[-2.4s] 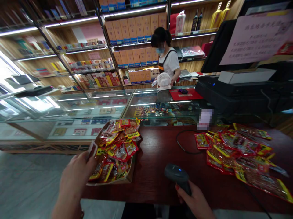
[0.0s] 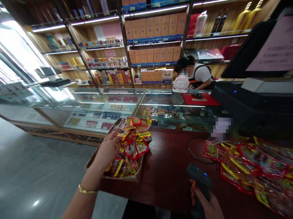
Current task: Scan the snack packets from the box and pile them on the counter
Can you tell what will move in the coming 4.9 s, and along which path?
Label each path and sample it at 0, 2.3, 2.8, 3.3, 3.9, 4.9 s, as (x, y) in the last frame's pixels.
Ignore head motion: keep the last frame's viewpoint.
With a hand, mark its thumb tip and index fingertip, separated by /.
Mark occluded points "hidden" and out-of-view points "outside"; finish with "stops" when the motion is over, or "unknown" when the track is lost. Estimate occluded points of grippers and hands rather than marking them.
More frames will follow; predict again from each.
black barcode scanner: (200, 178) hidden hidden hidden (203, 192) (203, 214)
small clear snack packet: hidden (131, 143) (125, 144) (161, 164) (167, 160) (166, 176)
left hand: (120, 143)/(122, 140) (131, 144)/(129, 141) (129, 145)/(125, 136) (158, 163)/(153, 149) (167, 163)/(163, 154) (160, 180)/(168, 178)

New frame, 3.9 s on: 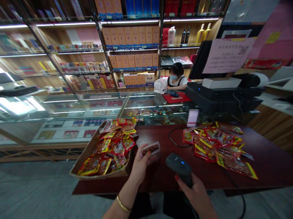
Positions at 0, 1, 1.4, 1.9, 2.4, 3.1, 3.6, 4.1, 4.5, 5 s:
black barcode scanner: (179, 167) (180, 183) (177, 180) (177, 176) (192, 179) (182, 165) stops
small clear snack packet: (151, 150) (152, 163) (150, 162) (150, 161) (183, 141) (189, 134) stops
yellow-edged red snack packet: hidden hidden hidden hidden hidden (111, 140) (107, 138) (151, 152) (155, 155) (154, 155)
left hand: (151, 151)/(147, 145) (147, 169)/(153, 166) (151, 169)/(151, 161) (151, 171)/(149, 157) (185, 147)/(182, 139) (114, 147)/(113, 138) (99, 146)/(100, 142) (139, 151)/(141, 148) (148, 161)/(151, 160) (152, 160)/(149, 150)
right hand: (177, 176)/(177, 174) (178, 195)/(179, 194) (176, 191)/(175, 186) (176, 186)/(175, 184) (191, 187)/(189, 185) (179, 172)/(178, 175) (178, 173)/(179, 176) stops

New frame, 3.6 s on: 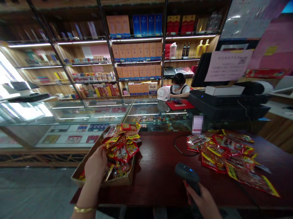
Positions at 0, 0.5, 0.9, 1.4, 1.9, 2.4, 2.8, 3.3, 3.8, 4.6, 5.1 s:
yellow-edged red snack packet: (111, 142) (156, 158) (160, 162) (159, 162) (160, 163) (160, 163) (168, 155) (205, 143) stops
yellow-edged red snack packet: hidden hidden hidden hidden hidden hidden hidden hidden hidden (114, 138) (116, 147)
left hand: (104, 149)/(104, 146) (144, 155)/(145, 153) (153, 168)/(155, 167) (157, 167)/(154, 156) (156, 166)/(156, 160) (156, 166)/(156, 159) (168, 155)/(166, 150) (190, 143)/(188, 137) (105, 156)/(106, 151) (109, 144)/(114, 140) (108, 157)/(111, 148)

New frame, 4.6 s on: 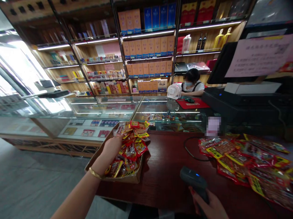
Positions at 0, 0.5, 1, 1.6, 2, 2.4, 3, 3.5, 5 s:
black barcode scanner: (195, 181) (194, 181) (194, 180) (195, 181) (202, 188) (200, 193) (223, 199) (205, 177) (196, 171)
yellow-edged red snack packet: (124, 135) (125, 146) (126, 147) (125, 150) (159, 173) (160, 171) (206, 152) (203, 142) (203, 142)
left hand: (119, 141)/(123, 136) (117, 153)/(120, 144) (120, 153)/(123, 149) (121, 157)/(125, 152) (152, 181)/(163, 167) (153, 178)/(161, 166) (206, 155)/(207, 146) (168, 151)/(171, 146) (129, 143)/(131, 142)

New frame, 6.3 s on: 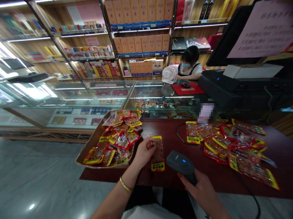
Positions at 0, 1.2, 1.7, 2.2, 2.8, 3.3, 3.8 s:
black barcode scanner: (182, 165) (200, 171) (188, 164) (177, 159) (178, 162) (180, 167) (184, 170)
yellow-edged red snack packet: (157, 153) (190, 141) (210, 139) stops
left hand: (155, 150)/(157, 142) (190, 142)/(194, 131) (185, 138)/(189, 132) (118, 143)/(115, 135) (117, 143)/(118, 138) (113, 144)/(116, 137) (118, 146)/(117, 136)
right hand: (180, 174)/(179, 172) (200, 180)/(197, 179) unknown

